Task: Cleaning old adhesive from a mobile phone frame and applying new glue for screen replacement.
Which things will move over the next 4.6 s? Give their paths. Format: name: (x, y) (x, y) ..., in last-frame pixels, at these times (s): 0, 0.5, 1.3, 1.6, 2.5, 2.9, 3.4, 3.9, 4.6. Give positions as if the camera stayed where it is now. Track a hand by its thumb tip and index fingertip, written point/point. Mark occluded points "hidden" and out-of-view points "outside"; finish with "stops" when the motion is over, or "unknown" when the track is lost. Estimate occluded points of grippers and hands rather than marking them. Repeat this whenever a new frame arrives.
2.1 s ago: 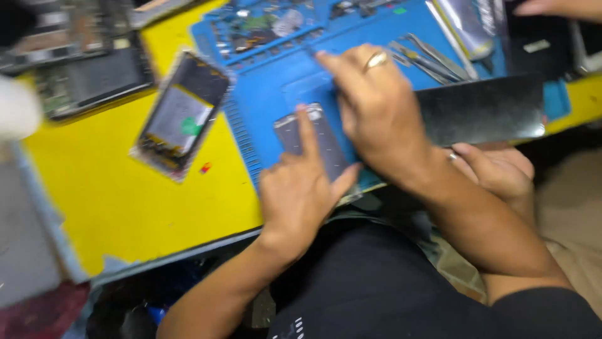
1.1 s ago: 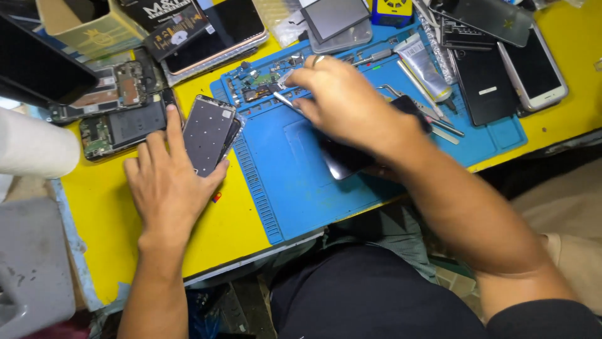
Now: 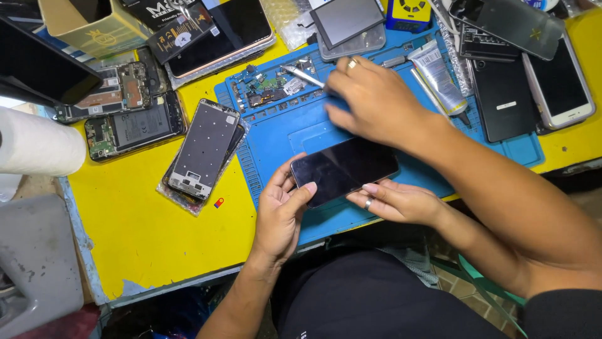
silver metal rod tool: (310, 79) (335, 73) stops
smartphone with black replacement screen: (344, 170) (335, 147) (309, 163) (321, 161) (307, 204) (302, 212) (306, 212) (308, 214) (311, 207)
left hand: (313, 185)/(303, 155) (293, 154)/(300, 121) (327, 174)/(292, 111) (334, 181)/(305, 111) (291, 249)/(256, 164) (292, 264)/(255, 180) (284, 266)/(262, 181) (286, 268)/(261, 182) (295, 255)/(267, 171)
right hand: (329, 109)/(335, 90) (353, 186)/(325, 133) (322, 196)/(313, 141) (326, 204)/(323, 145) (315, 233)/(322, 154) (316, 238)/(320, 165) (314, 265)/(299, 221) (317, 259)/(309, 198) (320, 239)/(321, 172)

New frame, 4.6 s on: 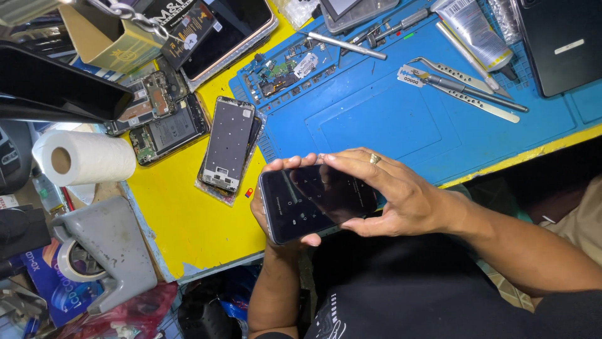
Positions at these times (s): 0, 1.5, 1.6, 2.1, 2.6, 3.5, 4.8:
smartphone with black replacement screen: (318, 202) (311, 159) (314, 158) (313, 149) (327, 148) (356, 144) (353, 146)
left hand: (312, 245)/(278, 166) (264, 138)/(304, 106) (270, 138)/(307, 106) (281, 128)/(302, 109) (334, 141)/(307, 98) (374, 170)/(345, 100) (370, 174)/(340, 101)
right hand: (341, 226)/(332, 160) (376, 201)/(367, 190) (374, 196)/(369, 187) (378, 190)/(363, 175) (375, 177)/(364, 154) (370, 185)/(364, 104) (375, 180)/(364, 115)

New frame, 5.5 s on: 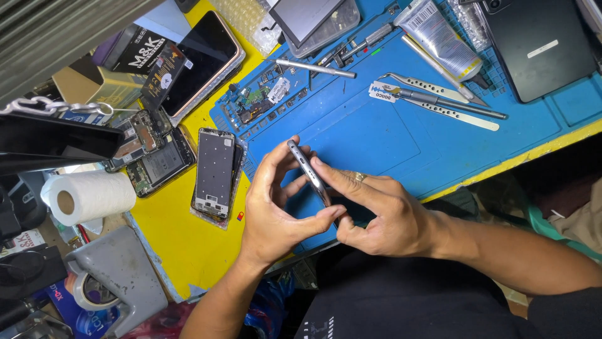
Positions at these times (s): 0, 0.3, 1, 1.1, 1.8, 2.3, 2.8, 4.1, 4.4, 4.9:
smartphone with black replacement screen: (312, 179) (313, 180) (311, 185) (304, 187) (281, 198) (290, 192) (282, 193) (301, 163) (299, 169) (288, 180)
left hand: (342, 216)/(295, 141) (343, 213)/(296, 141) (338, 222)/(298, 148) (331, 230)/(295, 155) (225, 195)/(264, 134) (236, 178)/(284, 132) (239, 216)/(297, 152) (338, 220)/(353, 214) (291, 208)/(247, 151) (305, 201)/(274, 141)
right hand: (344, 206)/(322, 163) (344, 206)/(323, 165) (338, 214)/(325, 161) (335, 210)/(323, 171) (339, 211)/(324, 207) (341, 206)/(330, 200) (338, 210)/(331, 198) (320, 177)/(292, 159) (310, 205)/(293, 146) (308, 203)/(285, 149)

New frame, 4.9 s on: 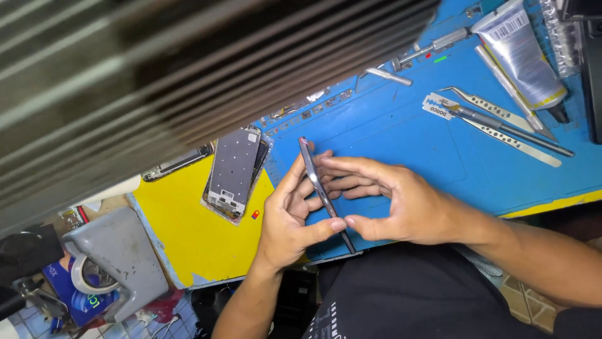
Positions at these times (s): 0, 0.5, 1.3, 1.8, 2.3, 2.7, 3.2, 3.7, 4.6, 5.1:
smartphone with black replacement screen: (325, 196) (340, 191) (344, 186) (341, 185) (342, 184) (341, 186) (335, 191) (333, 193) (328, 196) (315, 199)
left hand: (343, 223)/(310, 147) (352, 226)/(323, 148) (358, 217)/(325, 145) (356, 216)/(323, 142) (357, 217)/(324, 144) (357, 219)/(322, 144) (355, 227)/(313, 138) (351, 229)/(312, 140) (341, 233)/(309, 143) (335, 227)/(292, 146)
right hand: (346, 226)/(325, 160) (356, 219)/(339, 147) (360, 218)/(346, 137) (359, 223)/(345, 139) (360, 224)/(345, 142) (358, 223)/(344, 142) (351, 229)/(336, 153) (349, 231)/(334, 156) (343, 236)/(329, 158) (338, 237)/(323, 177)

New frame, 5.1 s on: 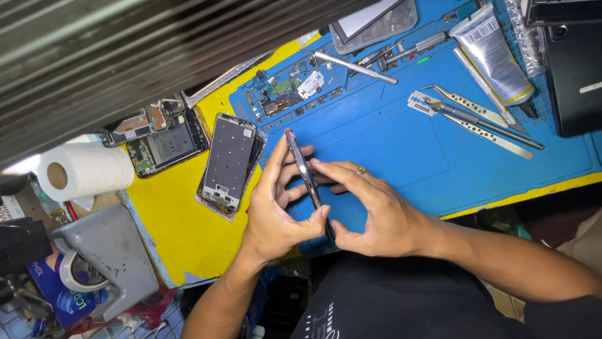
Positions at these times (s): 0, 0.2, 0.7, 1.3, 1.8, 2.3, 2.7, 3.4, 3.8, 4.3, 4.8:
smartphone with black replacement screen: (309, 186) (308, 187) (304, 191) (302, 190) (311, 193) (314, 194) (317, 195) (322, 238) (334, 230) (329, 192) (324, 184)
left hand: (328, 213)/(287, 135) (327, 214)/(285, 137) (326, 226)/(282, 139) (326, 226)/(285, 140) (329, 226)/(291, 143) (332, 228)/(296, 145) (335, 230)/(300, 144) (330, 214)/(339, 158) (322, 191)/(337, 167) (351, 229)/(335, 143) (347, 224)/(334, 145)
right hand: (331, 223)/(317, 164) (332, 227)/(313, 164) (328, 229)/(304, 170) (329, 232)/(310, 173) (327, 212)/(308, 167) (328, 205)/(312, 177) (327, 195)/(316, 177) (337, 215)/(316, 204) (335, 234)/(347, 181) (345, 237)/(335, 163) (352, 235)/(340, 160)

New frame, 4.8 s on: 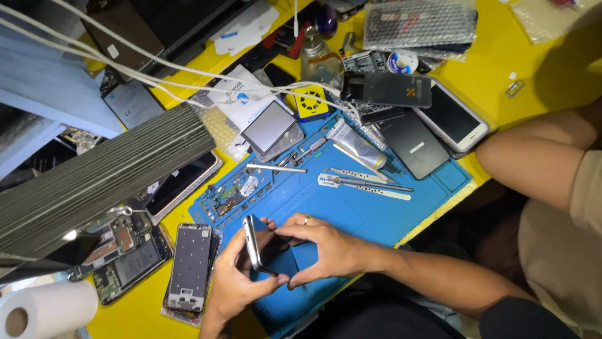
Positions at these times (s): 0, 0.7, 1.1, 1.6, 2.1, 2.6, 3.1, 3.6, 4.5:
smartphone with black replacement screen: (258, 248) (256, 242) (252, 254) (289, 250) (316, 243) (312, 250) (308, 243) stops
silver glue tube: (357, 144) (357, 144) (357, 144) (357, 144) (357, 144) (357, 144) (357, 144) (355, 143) (330, 264)
left hand: (286, 278)/(266, 220) (288, 271)/(262, 217) (286, 281)/(258, 223) (289, 289)/(259, 230) (308, 289)/(277, 241) (280, 302)/(263, 269) (276, 317)/(261, 282) (265, 324)/(260, 304) (288, 283)/(294, 291)
right hand: (292, 288)/(272, 231) (290, 283)/(271, 224) (294, 286)/(276, 225) (353, 256)/(321, 206) (381, 229)/(343, 202) (376, 233)/(336, 205) (360, 227)/(340, 198) (364, 162)/(361, 133) (322, 276)/(328, 254)

